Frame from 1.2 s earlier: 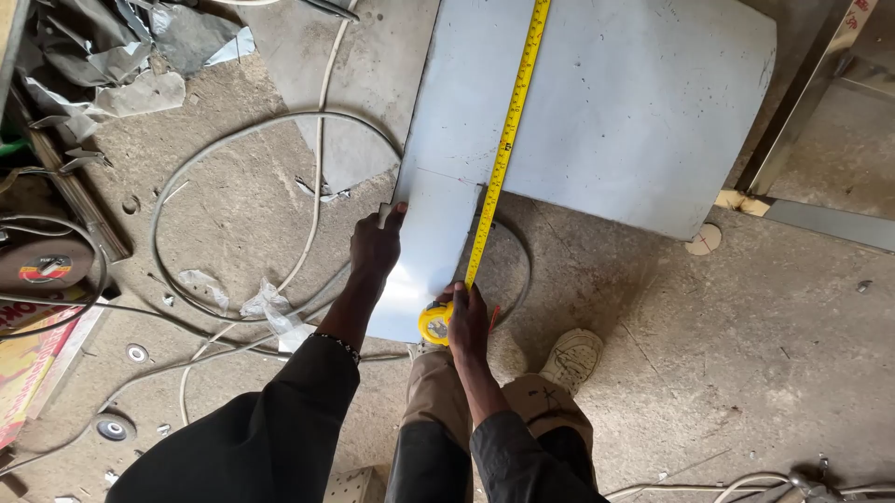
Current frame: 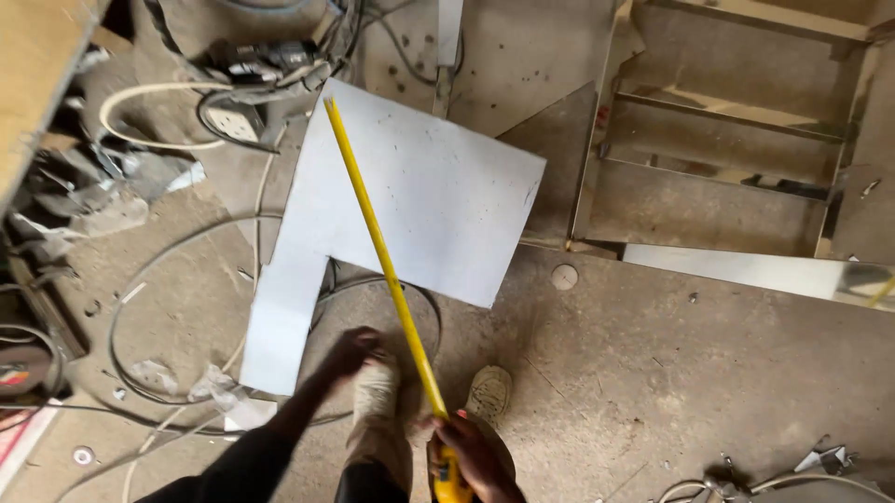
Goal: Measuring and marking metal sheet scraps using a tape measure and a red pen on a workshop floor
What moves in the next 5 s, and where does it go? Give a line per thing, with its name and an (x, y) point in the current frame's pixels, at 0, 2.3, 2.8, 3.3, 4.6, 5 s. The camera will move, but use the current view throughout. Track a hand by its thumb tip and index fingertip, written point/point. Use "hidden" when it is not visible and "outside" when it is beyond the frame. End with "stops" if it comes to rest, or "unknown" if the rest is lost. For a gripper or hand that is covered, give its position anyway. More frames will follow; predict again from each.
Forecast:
yellow tape measure: (449, 478) hidden hidden hidden outside outside
left hand: (377, 342)/(383, 341) outside outside outside outside outside

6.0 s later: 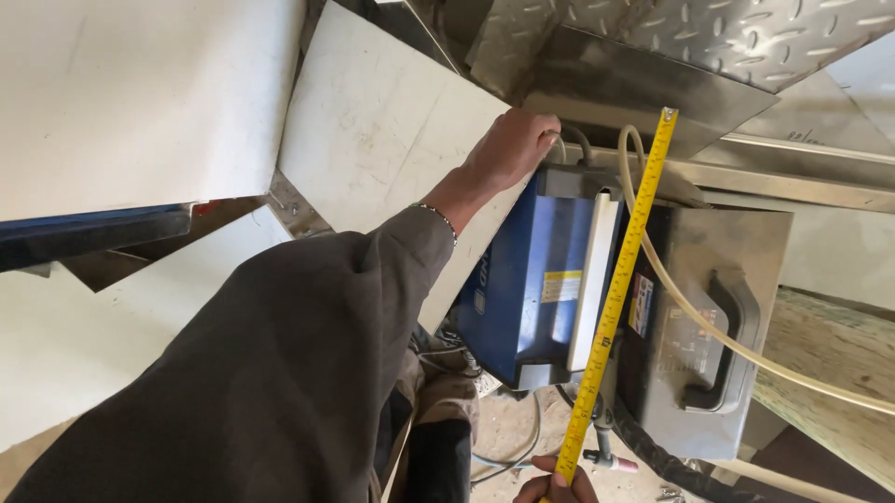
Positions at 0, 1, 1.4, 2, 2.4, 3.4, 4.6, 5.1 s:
yellow tape measure: (555, 493) (560, 479) (568, 480) (566, 481) (570, 481) (560, 467) (574, 473) (579, 470)
left hand: (552, 133)/(532, 146) (554, 130)/(551, 142) (549, 130)/(555, 125) (534, 130)/(531, 137) (544, 134)/(538, 138) (541, 127)/(535, 145) (542, 129)/(534, 143) (551, 125)/(529, 136)
right hand: (556, 472)/(536, 462) (571, 443)/(549, 438) (580, 444)/(558, 439) (579, 440)/(556, 436) (582, 438)/(559, 434) (567, 418)/(543, 415) (593, 422)/(566, 416) (589, 418)/(564, 415)

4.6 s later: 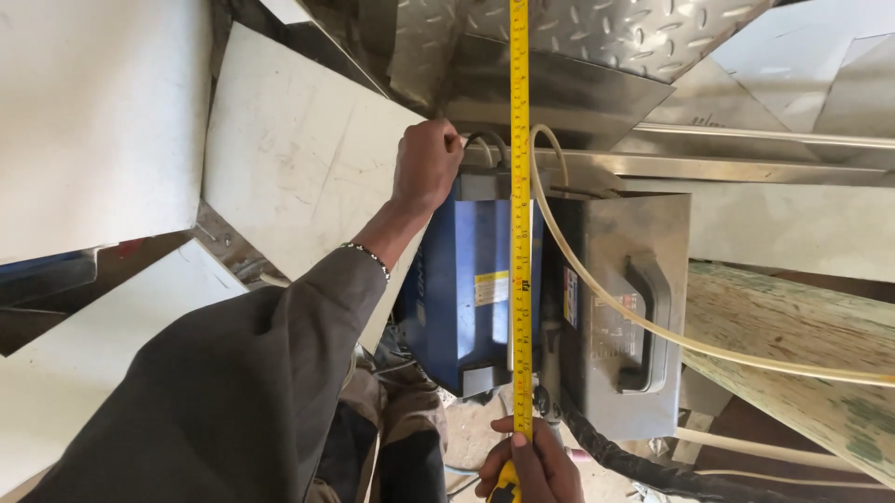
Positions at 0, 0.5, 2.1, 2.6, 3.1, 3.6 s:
yellow tape measure: (508, 486) (513, 481) (553, 444) (569, 474) outside hidden
left hand: (453, 142)/(443, 158) (460, 138)/(437, 151) (468, 134)/(475, 148) (461, 145)/(462, 160) (885, 294)/(782, 290) unknown
right hand: (523, 431)/(499, 427) (520, 427)/(498, 427) (555, 422)/(527, 426) (580, 422)/(540, 426) outside unknown

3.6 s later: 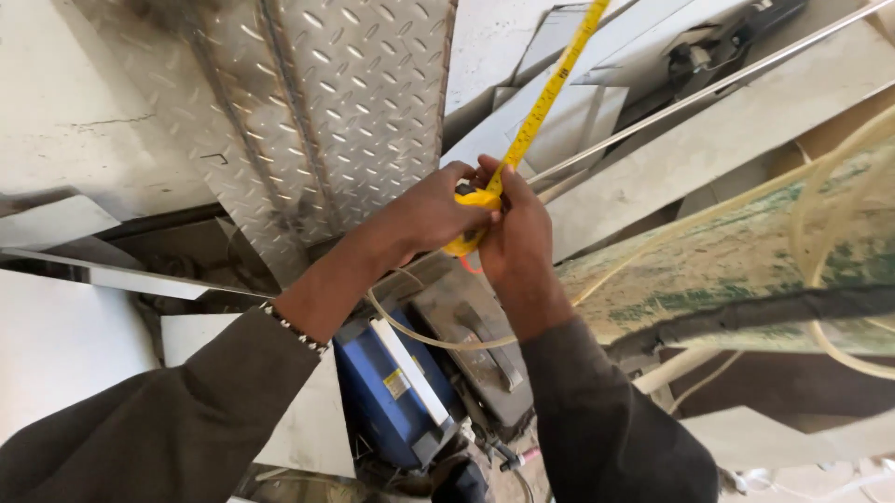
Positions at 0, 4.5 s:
yellow tape measure: (471, 219) outside
left hand: (505, 213)/(482, 175) outside
right hand: (506, 172)/(483, 162) (435, 313)/(423, 309)

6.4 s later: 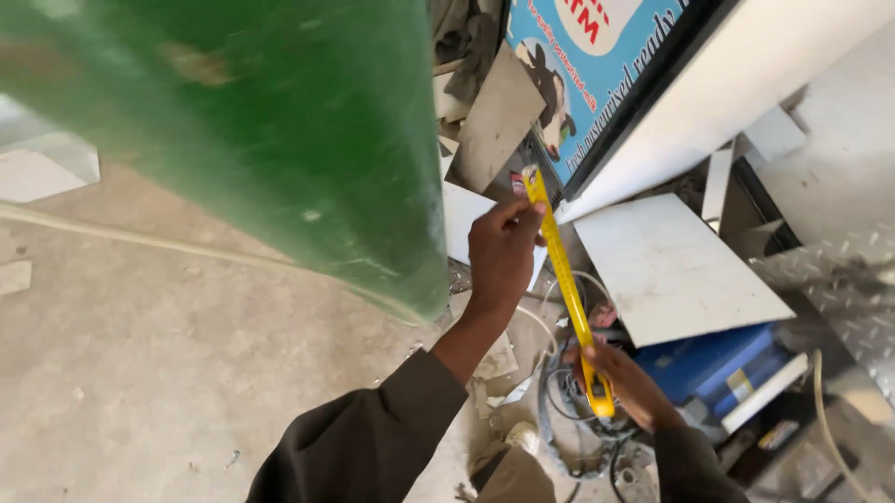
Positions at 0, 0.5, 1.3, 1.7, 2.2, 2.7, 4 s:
yellow tape measure: (598, 388) (252, 484) (142, 134) (183, 95) (219, 144) (229, 173) (348, 187)
left hand: (541, 213)/(548, 226) (32, 308)/(72, 291) (84, 10)/(94, 16) outside outside (249, 25)/(251, 22) (402, 118)/(403, 118)
right hand: (587, 350)/(571, 352) (217, 426)/(221, 436) (156, 115)/(161, 131) (231, 119)/(229, 132) (272, 204)/(264, 216) (267, 222)/(263, 227) (358, 169)/(355, 174)

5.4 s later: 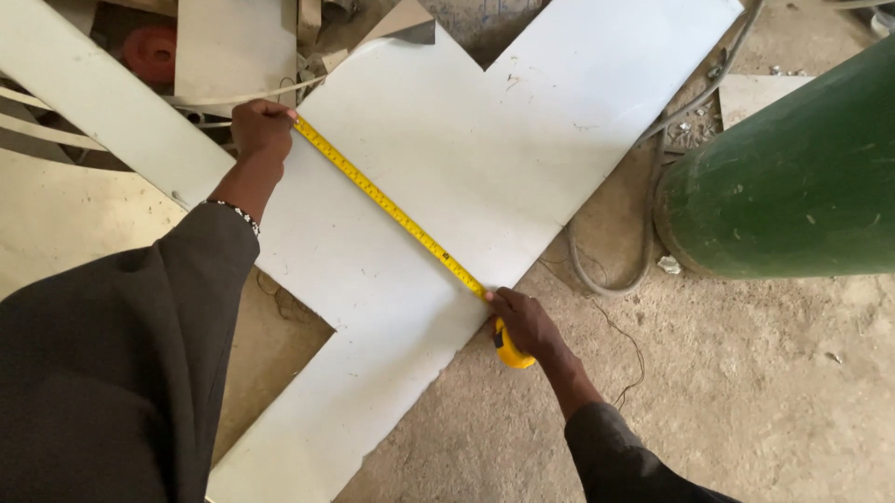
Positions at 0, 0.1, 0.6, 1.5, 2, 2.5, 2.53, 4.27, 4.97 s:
yellow tape measure: (512, 345) (512, 349) (512, 362) (509, 358) (508, 363) (509, 360) (509, 361) (575, 232) (553, 231)
left hand: (292, 114)/(293, 114) (292, 116)/(296, 115) (294, 120)/(297, 117) (304, 136)/(291, 115) (304, 135)/(293, 113) (302, 133)/(294, 112) (303, 133)/(294, 112) (137, 224)/(131, 203) (219, 240)/(216, 240)
right hand: (488, 299)/(486, 312) (494, 295)/(499, 316) (507, 308)/(518, 324) (505, 311)/(510, 331) (505, 313)/(512, 326) (501, 312)/(511, 327) (501, 312)/(511, 328) (578, 194)/(552, 201) (543, 185)/(524, 198)

